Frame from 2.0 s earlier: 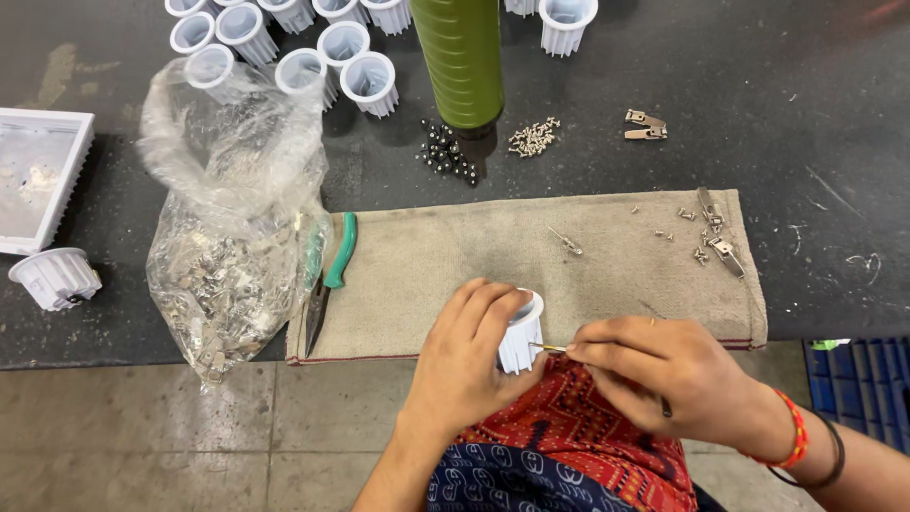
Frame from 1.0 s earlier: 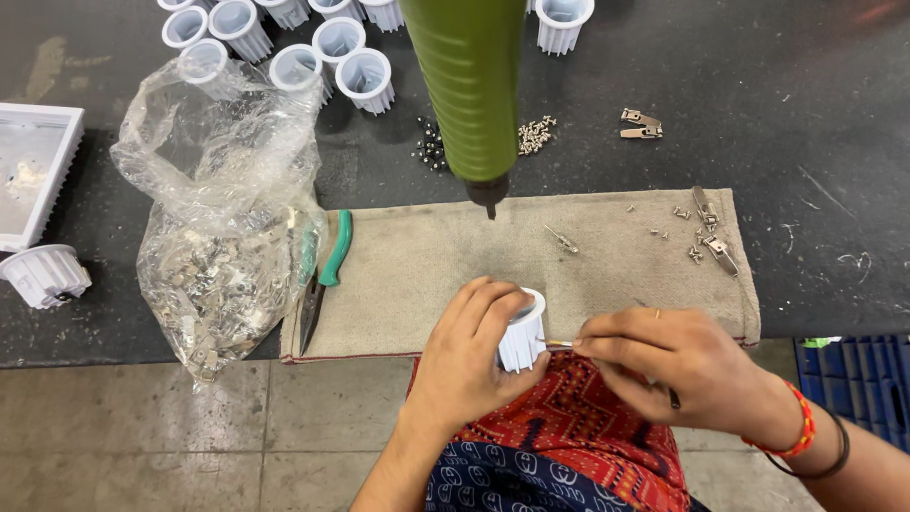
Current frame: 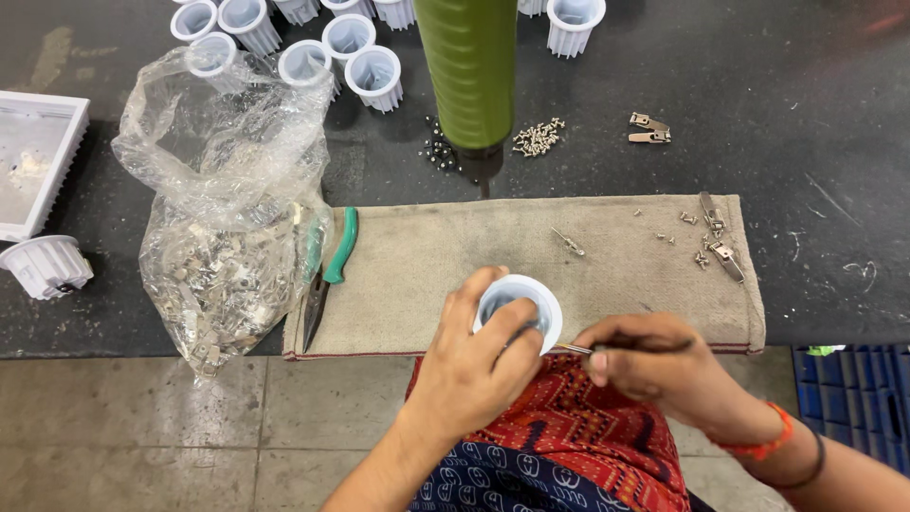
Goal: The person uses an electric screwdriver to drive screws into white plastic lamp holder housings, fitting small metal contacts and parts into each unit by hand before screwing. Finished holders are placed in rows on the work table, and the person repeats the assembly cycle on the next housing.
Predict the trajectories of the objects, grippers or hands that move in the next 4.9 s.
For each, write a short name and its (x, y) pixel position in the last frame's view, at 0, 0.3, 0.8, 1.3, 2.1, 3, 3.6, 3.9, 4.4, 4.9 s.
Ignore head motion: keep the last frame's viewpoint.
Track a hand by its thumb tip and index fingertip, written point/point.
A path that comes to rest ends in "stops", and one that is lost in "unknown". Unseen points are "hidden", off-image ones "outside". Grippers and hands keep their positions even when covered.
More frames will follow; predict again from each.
white ribbed lamp holder housing: (518, 313) (511, 305) (524, 336) (517, 362) (507, 387) (495, 388) (498, 403) (505, 376) (455, 302) (487, 284)
T-handle tap wrench: (633, 348) (615, 361) (645, 367) (624, 379) (612, 399) (606, 410) (614, 410) (609, 406) (753, 218) (796, 164)
left hand: (540, 353)/(536, 330) (452, 285)/(474, 254) (472, 350)/(503, 293) (498, 356)/(508, 327) (485, 349)/(516, 341) (466, 318)/(495, 326) (485, 370)/(510, 349) (510, 370)/(516, 337) (447, 274)/(463, 274) (499, 306)/(485, 248)
right hand: (594, 371)/(581, 346) (590, 360)/(589, 335) (602, 377)/(595, 349) (588, 394)/(573, 374) (582, 409)/(569, 388) (577, 415)/(569, 392) (573, 422)/(563, 404) (580, 414)/(570, 386) (741, 225)/(742, 206) (655, 228)/(661, 211)

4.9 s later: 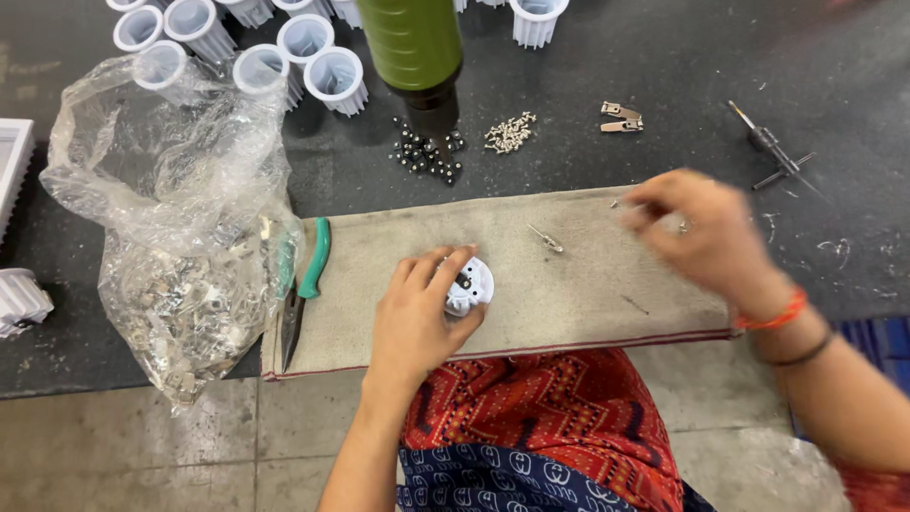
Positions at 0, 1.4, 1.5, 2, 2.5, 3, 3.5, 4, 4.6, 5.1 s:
white ribbed lamp holder housing: (468, 286) (469, 262) (466, 265) (481, 266) (484, 268) (482, 269) (482, 269) (481, 267) (486, 263) (489, 264)
green electric screwdriver: (412, 54) (412, 54) (412, 54) (412, 54) (412, 54) (412, 54) (412, 54) outside outside (667, 103)
metal spring clip: (547, 239) (531, 261) (525, 260) (508, 260) (487, 264) (481, 265) (475, 265) (474, 264) (479, 263) (481, 264)
left hand: (482, 307)/(463, 250) (475, 270)/(457, 282) (460, 268)/(451, 273) (505, 282)/(456, 225) (508, 287)/(461, 234) (510, 289)/(457, 229) (503, 273)/(469, 227) (501, 268)/(465, 228) (508, 262)/(469, 230) (511, 264)/(470, 227)
right hand: (633, 218)/(638, 199) (546, 281)/(550, 251) (540, 279)/(543, 251) (524, 279)/(525, 249) (509, 280)/(508, 250) (501, 282)/(499, 257) (530, 237)/(520, 218) outside outside (633, 79)/(628, 21)

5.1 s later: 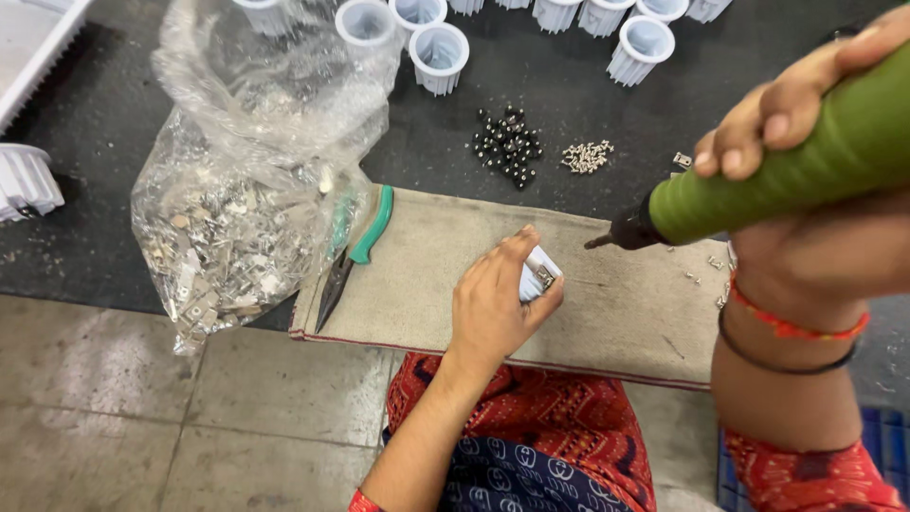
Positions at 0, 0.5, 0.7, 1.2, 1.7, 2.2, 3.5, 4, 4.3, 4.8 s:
white ribbed lamp holder housing: (539, 274) (540, 276) (541, 276) (542, 273) (542, 274) (542, 274) (558, 280) (549, 274) (542, 266) (540, 250)
green electric screwdriver: (789, 168) (745, 261) (742, 262) (734, 262) (729, 263) (731, 268) (724, 276) (752, 215) (794, 161) (582, 17)
metal spring clip: (540, 273) (544, 275) (545, 275) (545, 275) (544, 276) (545, 275) (559, 282) (552, 277) (546, 268) (549, 252)
left hand: (559, 280)/(532, 235) (560, 285)/(533, 235) (561, 285)/(533, 233) (562, 284)/(533, 233) (563, 283)/(534, 233) (564, 285)/(535, 232) (576, 294)/(546, 237) (568, 282)/(538, 233) (563, 277)/(538, 225) (561, 267)/(542, 213)
right hand: (809, 136)/(809, 83) (797, 266)/(791, 216) (796, 269)/(789, 219) (797, 273)/(784, 224) (801, 274)/(779, 226) (814, 284)/(788, 232) (819, 284)/(799, 278) (748, 225)/(761, 207) (712, 235)/(730, 221) (515, 356)/(492, 335)

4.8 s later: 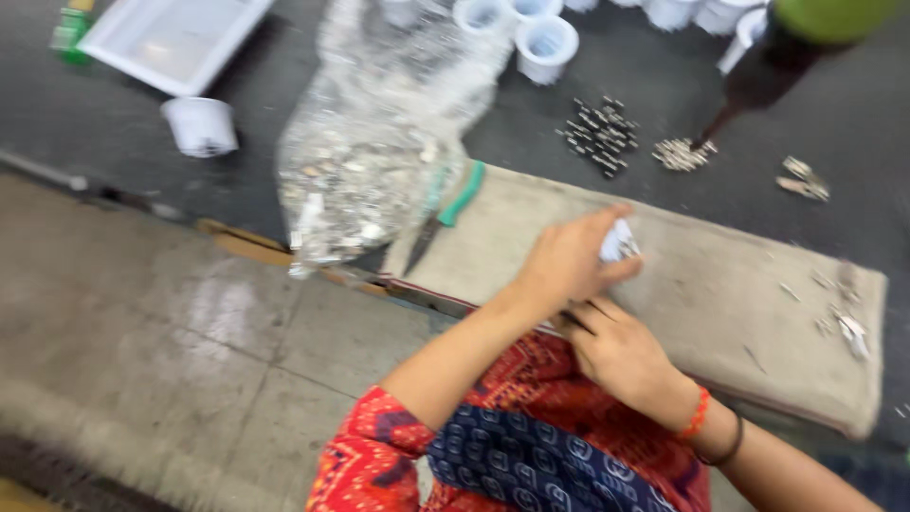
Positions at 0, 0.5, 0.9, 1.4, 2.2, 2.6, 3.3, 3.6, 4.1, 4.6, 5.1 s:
white ribbed lamp holder housing: (619, 243) (608, 248) (595, 263) (598, 266) (595, 267) (601, 267) (612, 266) (613, 265) (619, 268) (625, 269) (644, 288)
green electric screwdriver: (808, 31) (808, 31) (808, 31) (808, 31) (808, 31) (808, 31) (808, 31) outside (836, 238) (813, 243) (799, 272)
metal spring clip: (628, 246) (616, 253) (602, 268) (602, 268) (610, 267) (614, 267) (616, 263) (616, 259) (622, 265) (626, 263) (635, 274)
left hand: (638, 262)/(626, 207) (627, 268)/(615, 213) (613, 275)/(604, 222) (616, 279)/(610, 225) (620, 282)/(613, 224) (622, 276)/(615, 221) (631, 274)/(618, 221) (633, 273)/(616, 220) (637, 275)/(618, 221) (642, 274)/(621, 220) (653, 288)/(629, 229)
right hand: (576, 344)/(557, 319) (598, 325)/(595, 312) (742, 251)/(742, 240) (700, 154)/(697, 148) (624, 281)/(616, 263) (627, 266)/(623, 256) (681, 222)/(674, 207) (875, 127)/(873, 87) (809, 236)/(814, 202) (820, 240)/(825, 205) (889, 288)/(896, 246)

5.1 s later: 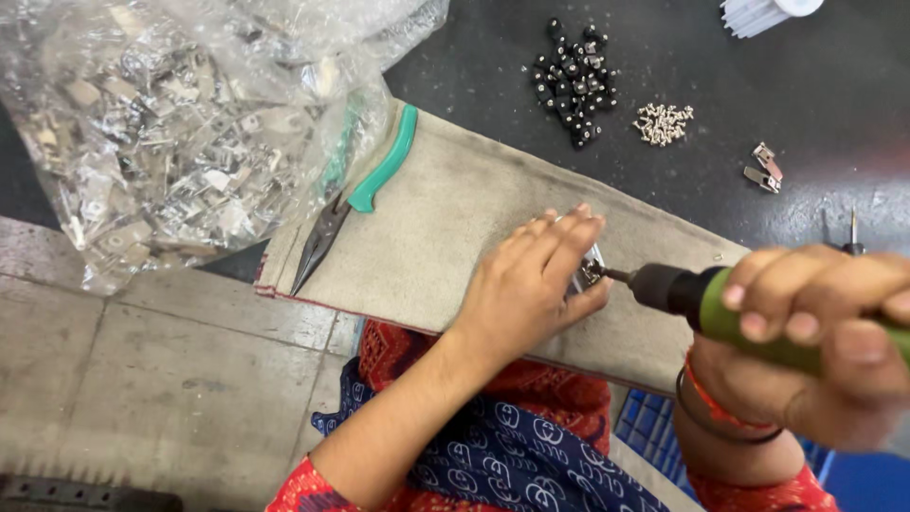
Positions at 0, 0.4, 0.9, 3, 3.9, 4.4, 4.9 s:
white ribbed lamp holder housing: (586, 269) (581, 265) (552, 242) outside hidden hidden hidden
green electric screwdriver: (789, 320) (837, 320) outside hidden hidden hidden hidden
metal spring clip: (590, 270) (587, 264) (559, 240) hidden hidden hidden hidden
left hand: (606, 285)/(592, 217) (603, 281)/(592, 214) (565, 272)/(554, 195) (551, 252)/(542, 211) outside outside (589, 257)/(576, 281)
right hand: (863, 342)/(890, 304) (827, 305)/(883, 265) (783, 237)/(842, 177) outside (646, 379)/(646, 351) (633, 311)/(634, 286) (600, 248)/(599, 285)

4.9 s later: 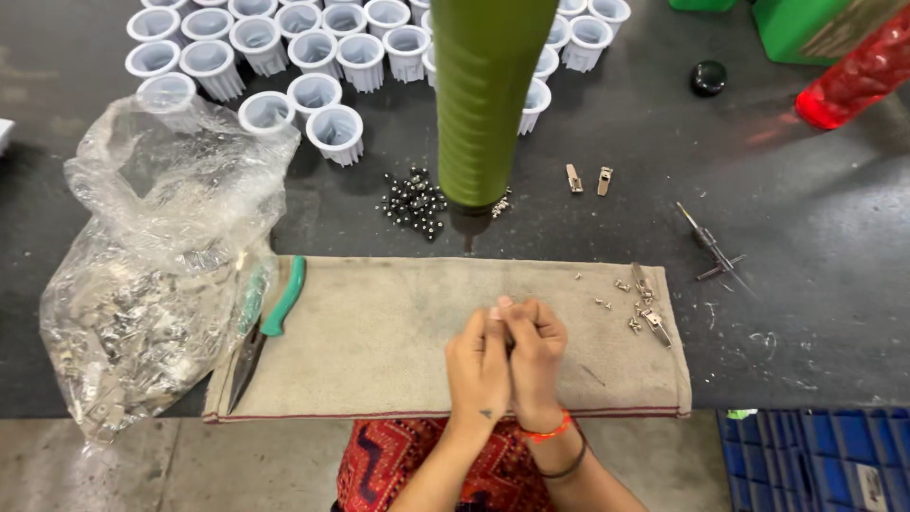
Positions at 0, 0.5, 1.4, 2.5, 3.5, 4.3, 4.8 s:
white ribbed lamp holder housing: (336, 134) (336, 134) (439, 315) (471, 324) (462, 326) (462, 326) (470, 329)
green electric screwdriver: (483, 102) (483, 102) (483, 102) (681, 235) (666, 227) (666, 201) (661, 216)
left hand: (494, 317)/(500, 343) (359, 170)/(337, 162) (408, 304)/(422, 284) (503, 347)/(470, 293) (394, 218)/(395, 196) (454, 299)/(455, 285) (468, 331)/(463, 318)
right hand: (509, 308)/(520, 339) (498, 327)/(526, 352) (550, 298)/(551, 313) (564, 239)/(592, 207) (546, 235)/(571, 203) (532, 233)/(559, 193) (537, 242)/(569, 204)

